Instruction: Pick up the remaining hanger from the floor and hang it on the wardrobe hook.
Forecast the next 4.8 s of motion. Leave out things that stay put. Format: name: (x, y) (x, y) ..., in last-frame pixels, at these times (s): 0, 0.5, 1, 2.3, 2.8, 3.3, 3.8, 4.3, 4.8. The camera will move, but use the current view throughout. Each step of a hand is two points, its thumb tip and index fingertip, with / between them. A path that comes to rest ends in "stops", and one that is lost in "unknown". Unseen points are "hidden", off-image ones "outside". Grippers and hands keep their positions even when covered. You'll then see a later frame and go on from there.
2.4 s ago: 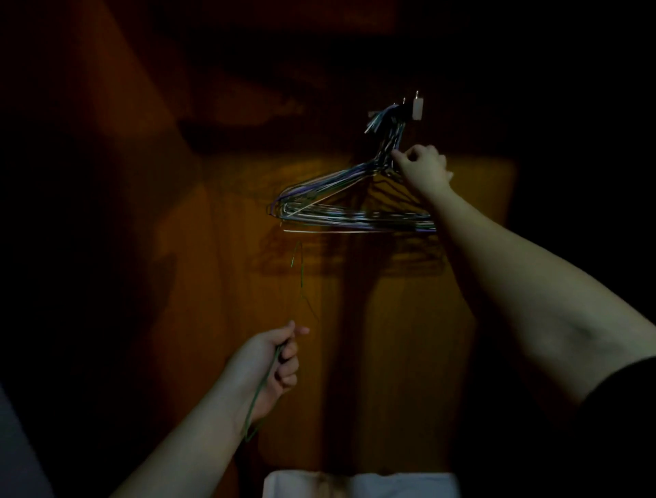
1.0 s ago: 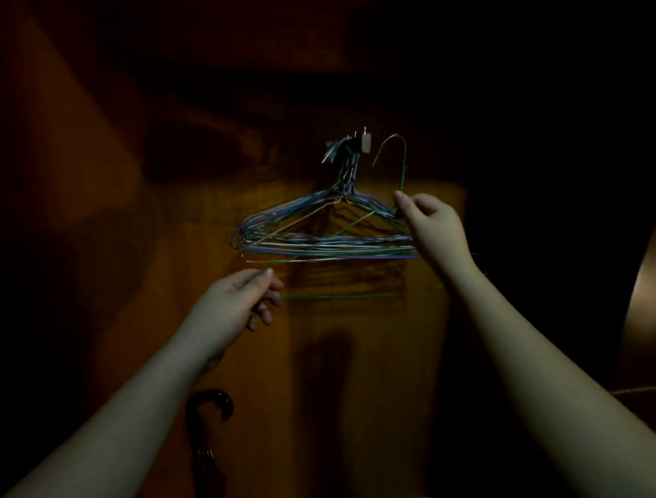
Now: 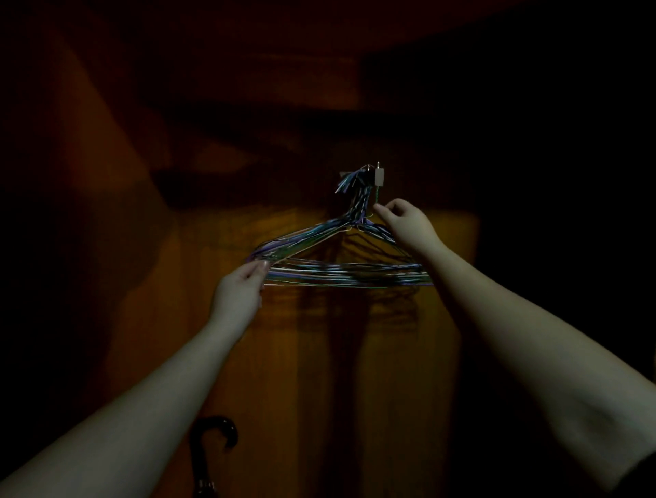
left hand: (264, 260)/(266, 258) (255, 269)/(267, 281) (251, 263)/(250, 279) (293, 251)/(292, 237) (287, 249)/(289, 235) (295, 255)/(293, 240) (300, 256)/(287, 230) (344, 422)/(330, 392) outside
right hand: (375, 206)/(379, 217) (368, 212)/(375, 224) (362, 211)/(376, 221) (395, 253)/(394, 226) (395, 248)/(390, 231) (397, 255)/(396, 232) (418, 259)/(418, 226) (469, 415)/(467, 376) outside

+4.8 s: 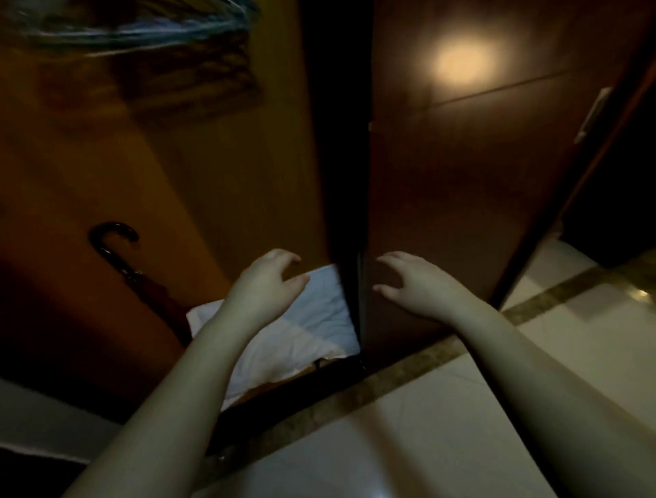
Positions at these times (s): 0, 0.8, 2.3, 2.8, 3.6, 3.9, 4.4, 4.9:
left hand: (305, 271)/(298, 255) (618, 266)/(602, 255) outside outside outside outside outside outside
right hand: (374, 286)/(375, 254) outside outside outside outside outside outside outside

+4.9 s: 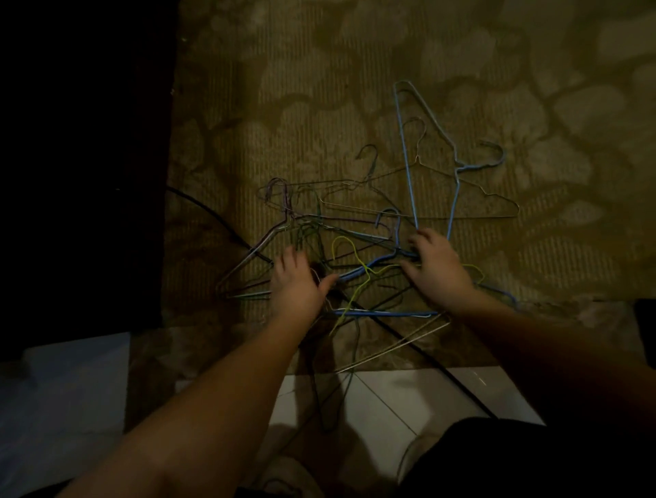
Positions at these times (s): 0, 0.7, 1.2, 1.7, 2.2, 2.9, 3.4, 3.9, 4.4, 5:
light blue hanger: (433, 169) (433, 169) (433, 169) (433, 169) (433, 169) (438, 169) (355, 233) (391, 199) (396, 194) (448, 172)
thin gold wire hanger: (418, 191) (418, 191) (418, 191) (418, 191) (418, 191) (418, 191) (418, 191) (433, 224) (429, 241) (495, 226)
bunch of mixed-colour hangers: (348, 282) (345, 288) (342, 290) (345, 291) (341, 296) (329, 297) (328, 300) (337, 297) (341, 300) (341, 287)
left hand: (336, 273)/(298, 249) (328, 289)/(311, 276) (327, 282)/(311, 280) (349, 306)/(305, 271) (313, 307)/(300, 297) (305, 293)/(298, 293) (294, 312)/(293, 296) (312, 294)/(312, 275) (319, 294)/(320, 279) (338, 287)/(327, 279)
right hand: (399, 261)/(408, 239) (391, 298)/(408, 253) (386, 308)/(393, 255) (390, 294)/(395, 256) (412, 252)/(428, 260) (463, 233)/(476, 224) (445, 253)/(439, 247) (473, 236)/(474, 239) (445, 265)/(448, 262) (518, 224)/(506, 217)

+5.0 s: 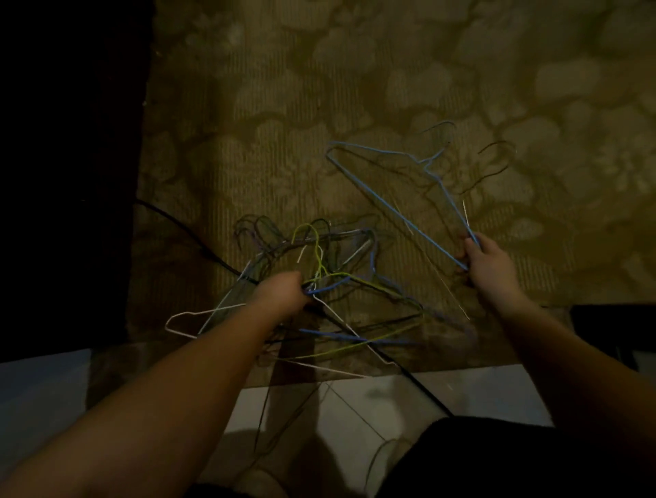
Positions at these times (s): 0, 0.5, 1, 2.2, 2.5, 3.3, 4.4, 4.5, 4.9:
light blue hanger: (410, 190) (600, 97) hidden hidden hidden hidden hidden hidden hidden
bunch of mixed-colour hangers: (313, 298) (298, 274) hidden hidden hidden hidden hidden hidden hidden
left hand: (308, 297)/(298, 290) (280, 304)/(266, 328) unknown
right hand: (470, 239)/(460, 232) outside/(638, 214) unknown

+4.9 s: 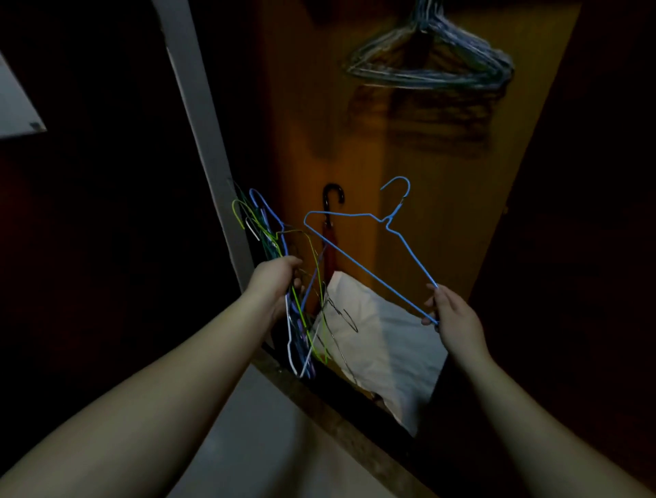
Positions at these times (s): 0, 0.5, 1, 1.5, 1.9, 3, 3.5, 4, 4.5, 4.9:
light blue hanger: (377, 249) (370, 157) (387, 98) (404, 57) (413, 33) (404, 57) (417, 56) (421, 54) (420, 56) (407, 52)
thin gold wire hanger: (323, 308) (314, 201) (303, 152) (318, 144) (339, 138) (352, 142) (351, 145) (348, 146) (338, 147) (325, 160)
bunch of mixed-colour hangers: (290, 282) (289, 183) (284, 130) (297, 124) (316, 117) (328, 122) (327, 125) (324, 125) (316, 128) (303, 148)
left hand: (299, 264)/(298, 268) (300, 160)/(294, 163) (294, 113)/(284, 113) (305, 108)/(298, 106) (327, 102)/(319, 101) (337, 108)/(332, 107) (336, 112)/(331, 111) (333, 112)/(327, 110) (328, 114)/(319, 114) (316, 134)/(305, 137)
right hand: (439, 291)/(425, 290) (420, 188)/(411, 188) (431, 130)/(422, 133) (455, 83)/(452, 92) (465, 61)/(460, 67) (462, 66)/(457, 72) (490, 63)/(492, 80) (493, 58)/(499, 78) (492, 59)/(505, 76) (429, 118)/(434, 117)

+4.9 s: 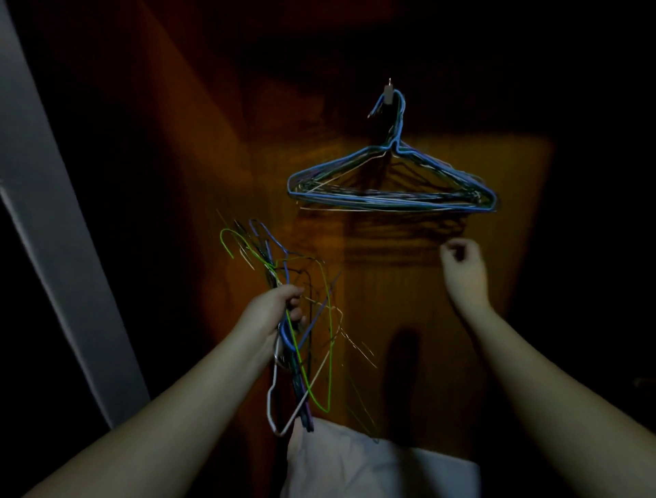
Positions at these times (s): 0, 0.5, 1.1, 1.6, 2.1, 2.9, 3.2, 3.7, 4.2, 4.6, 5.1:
thin gold wire hanger: (330, 331) (323, 373) (338, 406) (366, 385) (400, 360) (409, 224) (402, 183) (380, 166) (381, 174) stops
bunch of mixed-colour hangers: (289, 318) (281, 375) (277, 405) (287, 415) (270, 402) (282, 297) (286, 279) (290, 270) (296, 283) (296, 287) (299, 292)
left hand: (303, 291)/(292, 302) (297, 349)/(283, 362) (288, 385)/(276, 392) (299, 404)/(300, 412) (280, 370)/(272, 381) (280, 260)/(283, 266) (283, 243)/(286, 249) (289, 233)/(293, 236) (296, 246)/(297, 249) (295, 251)/(292, 254) (299, 256)/(302, 261)
right hand: (443, 250)/(446, 246) (345, 351)/(338, 356) (361, 404)/(343, 419) (407, 384)/(389, 383) (439, 321)/(425, 332) (439, 173)/(431, 180) (433, 128)/(430, 134) (405, 114)/(402, 117) (393, 128)/(395, 134) (388, 128)/(388, 138) (388, 129)/(398, 143)

